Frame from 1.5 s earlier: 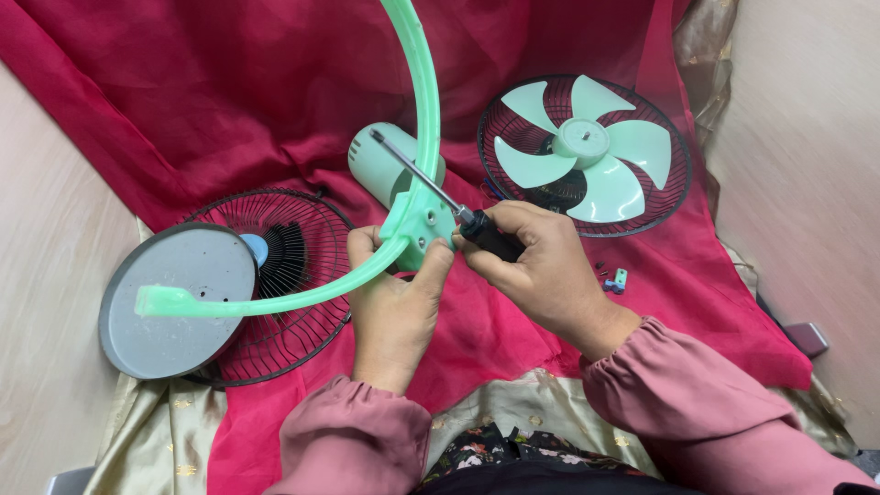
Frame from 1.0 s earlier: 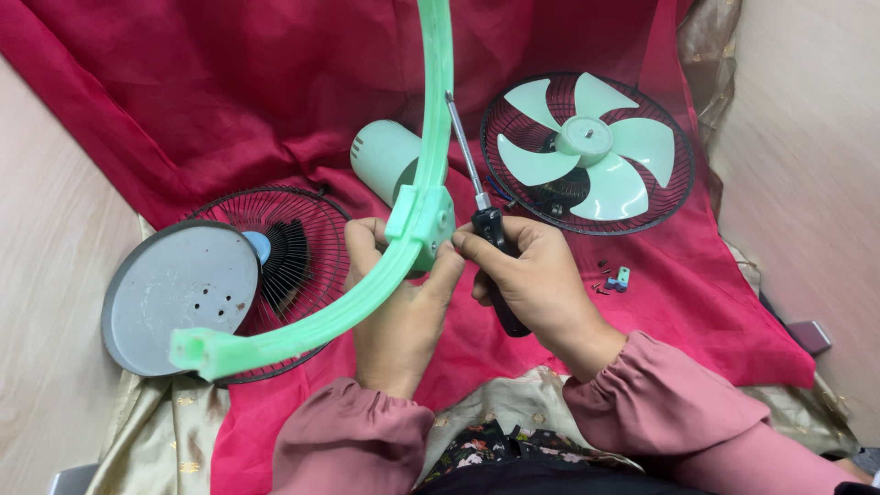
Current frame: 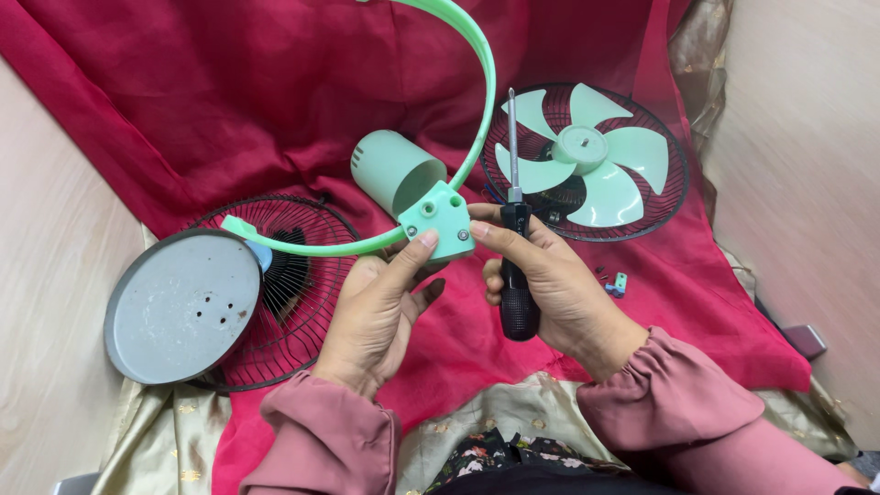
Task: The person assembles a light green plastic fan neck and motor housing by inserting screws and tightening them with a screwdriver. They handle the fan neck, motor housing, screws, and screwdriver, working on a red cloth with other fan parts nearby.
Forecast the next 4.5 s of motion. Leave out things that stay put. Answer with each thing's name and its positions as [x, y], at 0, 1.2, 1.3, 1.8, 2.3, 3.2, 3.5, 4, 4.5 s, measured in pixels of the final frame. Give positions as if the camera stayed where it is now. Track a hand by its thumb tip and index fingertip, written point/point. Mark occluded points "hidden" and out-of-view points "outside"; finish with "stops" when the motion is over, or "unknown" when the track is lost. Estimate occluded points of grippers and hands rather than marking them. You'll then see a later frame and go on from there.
light green curved fan neck bracket: [436, 221] [442, 228] [429, 225] [403, 213] [355, 174] [363, 182] [367, 198] [346, 201] [336, 203]
black-handled screwdriver: [516, 220] [473, 268] [458, 282] [480, 247] [473, 243] [465, 230] [452, 250] stops
left hand: [423, 239]/[434, 225] [404, 214]/[446, 223] [420, 221]/[443, 234] [388, 209]/[405, 200] [338, 163]/[359, 161] [350, 173]/[368, 168] [367, 193]/[379, 186] [362, 208]/[344, 191] [358, 211]/[330, 196]
right hand: [483, 232]/[471, 218] [443, 285]/[446, 247] [445, 292]/[438, 256] [472, 281]/[479, 234] [510, 285]/[488, 224] [501, 250]/[488, 217] [483, 301]/[470, 247] [484, 276]/[477, 232] [492, 277]/[496, 237]

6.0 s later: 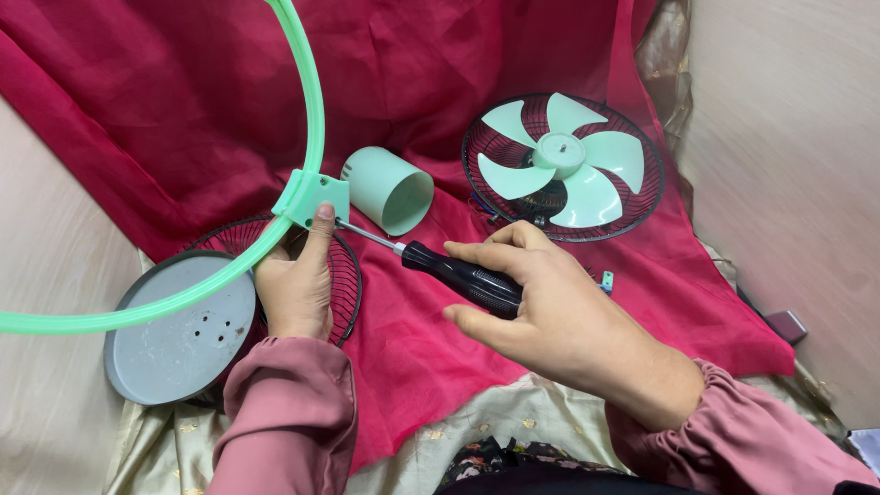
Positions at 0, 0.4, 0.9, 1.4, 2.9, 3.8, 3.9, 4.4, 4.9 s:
light green curved fan neck bracket: [312, 199] [323, 212] [324, 237] [320, 246] [308, 191] [303, 228] [324, 223] [327, 235] [333, 251]
black-handled screwdriver: [422, 257] [411, 250] [407, 288] [400, 305] [484, 245] [424, 263] [431, 261] [444, 278] [413, 310]
left hand: [326, 208]/[312, 197] [332, 220]/[321, 207] [330, 245]/[327, 235] [328, 255]/[323, 246] [294, 217]/[315, 203] [282, 241]/[324, 220] [296, 236]/[341, 221] [327, 244]/[326, 240] [329, 270]/[332, 262]
right hand: [446, 313]/[442, 247] [430, 267]/[432, 225] [434, 319]/[449, 294] [407, 342]/[426, 315] [501, 298]/[498, 272] [452, 315]/[444, 281] [461, 307]/[453, 275] [479, 319]/[473, 268] [442, 343]/[429, 302]

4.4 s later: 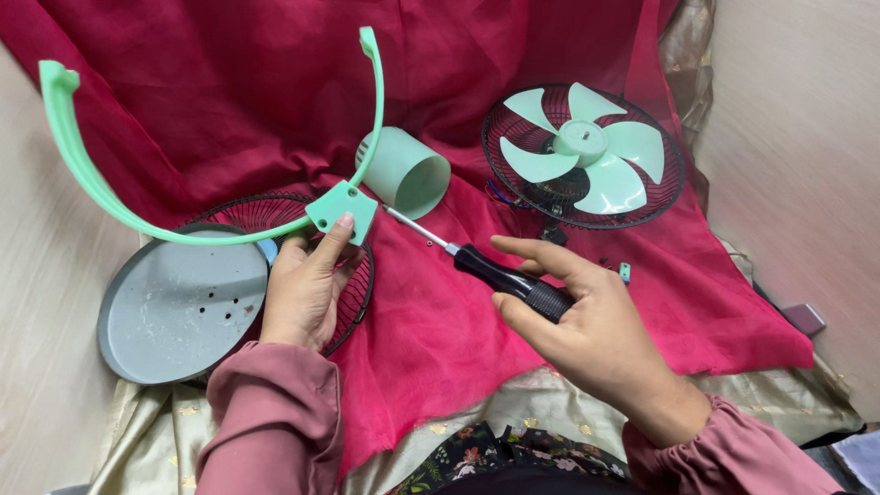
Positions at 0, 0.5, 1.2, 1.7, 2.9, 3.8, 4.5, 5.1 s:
light green curved fan neck bracket: [342, 212] [345, 230] [341, 234] [342, 235] [332, 234] stops
black-handled screwdriver: [469, 260] [435, 292] [423, 281] [417, 275] [416, 288] [417, 282] [431, 274] [425, 279]
left hand: [343, 221]/[340, 218] [340, 249]/[343, 241] [339, 251]/[341, 243] [341, 254]/[342, 244] [337, 259]/[327, 244] [337, 258]/[315, 235] stops
right hand: [504, 303]/[499, 251] [465, 326]/[451, 284] [452, 314]/[443, 273] [445, 307]/[432, 266] [439, 319]/[447, 243] [450, 284]/[448, 284] [472, 279]/[473, 260] [478, 282]/[483, 281]

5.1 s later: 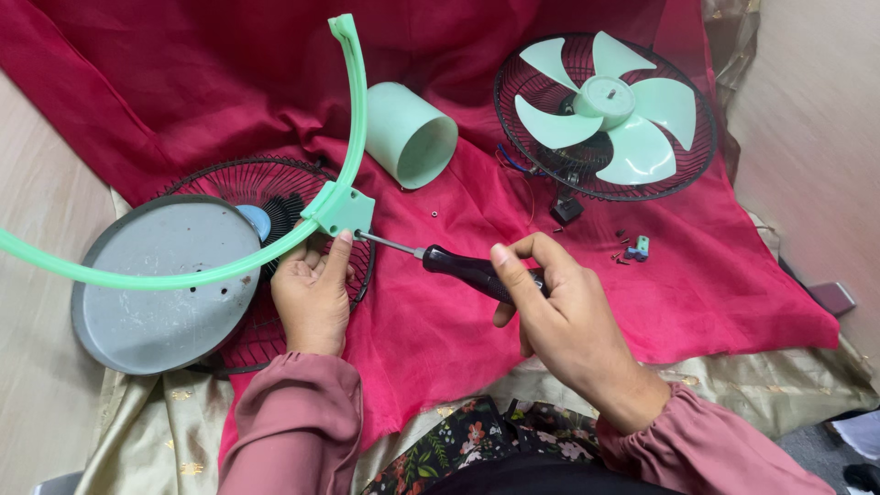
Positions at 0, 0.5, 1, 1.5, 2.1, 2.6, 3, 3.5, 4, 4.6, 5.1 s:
black-handled screwdriver: [441, 260] [441, 260] [439, 257] [443, 250] [443, 250] [443, 248] [442, 248] [447, 248] [444, 240] [445, 238] [442, 244]
right hand: [498, 264]/[502, 262] [506, 270]/[506, 274] [482, 303]/[489, 255] [480, 291]/[496, 237] [496, 277]/[495, 224] [494, 279]/[483, 230] [503, 253]/[499, 237] [510, 246]/[506, 247] [506, 260]/[500, 216] [509, 255]/[499, 204] [523, 231]/[491, 232]

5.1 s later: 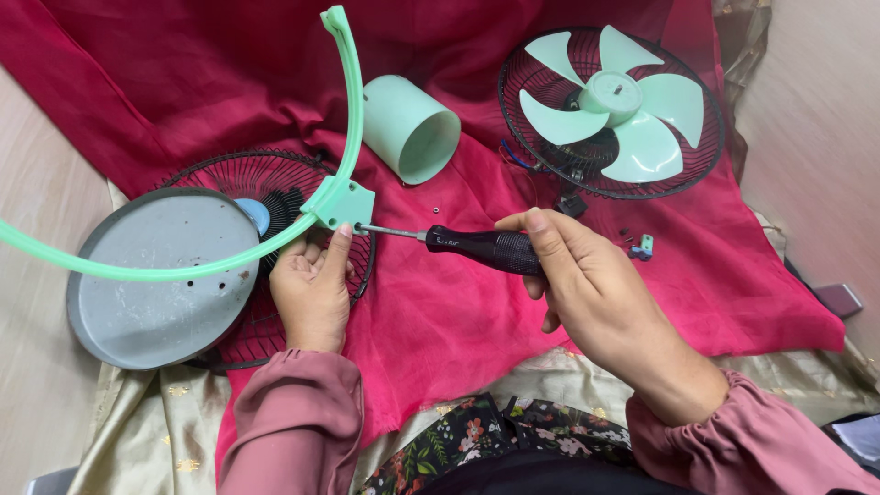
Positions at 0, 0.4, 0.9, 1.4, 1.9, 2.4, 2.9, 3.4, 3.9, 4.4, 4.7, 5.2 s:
light green curved fan neck bracket: [338, 203] [341, 205] [339, 205] [340, 206] [332, 203] [294, 112] [321, 93] [209, 77] [256, 58] [344, 107] [345, 114] [341, 131]
black-handled screwdriver: [444, 239] [445, 243] [450, 237] [448, 243] [444, 240] [435, 196] [486, 147] [465, 191] [539, 163] [542, 156] [518, 160] [476, 169]
left hand: [346, 231]/[333, 215] [348, 231]/[330, 211] [348, 233]/[330, 212] [349, 233]/[326, 211] [338, 231]/[323, 211] [308, 146]/[291, 132] [304, 131]/[321, 126] [209, 143]/[274, 105] [218, 99]/[272, 81] [347, 131]/[343, 124] [349, 142]/[348, 136] [346, 157]/[337, 137]
right hand: [527, 226]/[494, 227] [499, 260]/[500, 245] [499, 259]/[503, 209] [499, 274]/[502, 226] [501, 272]/[501, 227] [530, 223]/[497, 205] [574, 196]/[568, 171] [589, 198]/[575, 175] [656, 176]/[665, 141] [673, 188]/[707, 140] [624, 188]/[653, 136] [553, 184]/[571, 137]

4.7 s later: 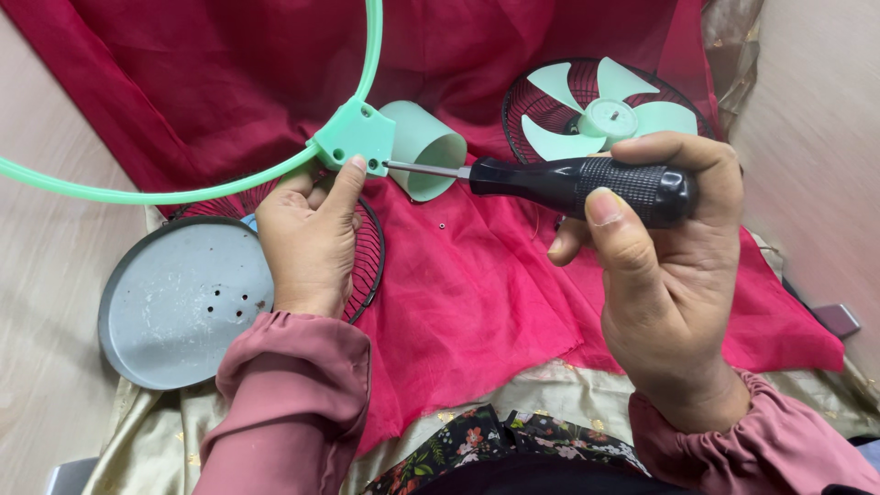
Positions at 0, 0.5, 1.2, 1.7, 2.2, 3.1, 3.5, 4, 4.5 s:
light green curved fan neck bracket: [353, 136] [350, 152] [342, 172] [346, 174] [344, 183] [324, 192] [335, 207] stops
black-handled screwdriver: [507, 177] [470, 186] [452, 182] [450, 175] [445, 185] [447, 204] [437, 231] [436, 235] [443, 227]
left hand: [356, 162]/[356, 157] [354, 176]/[346, 157] [349, 192]/[337, 179] [352, 197]/[340, 184] [355, 204]/[338, 190] [335, 215]/[317, 200] [342, 225]/[324, 217] [339, 230]/[322, 212] [339, 223]/[321, 205]
right hand: [606, 204]/[633, 155] [542, 200]/[559, 157] [503, 186]/[523, 125] [496, 172]/[515, 86] [483, 179]/[501, 90] [486, 206]/[494, 180] [461, 251]/[466, 211] [463, 254]/[464, 216] [471, 227]/[473, 212]

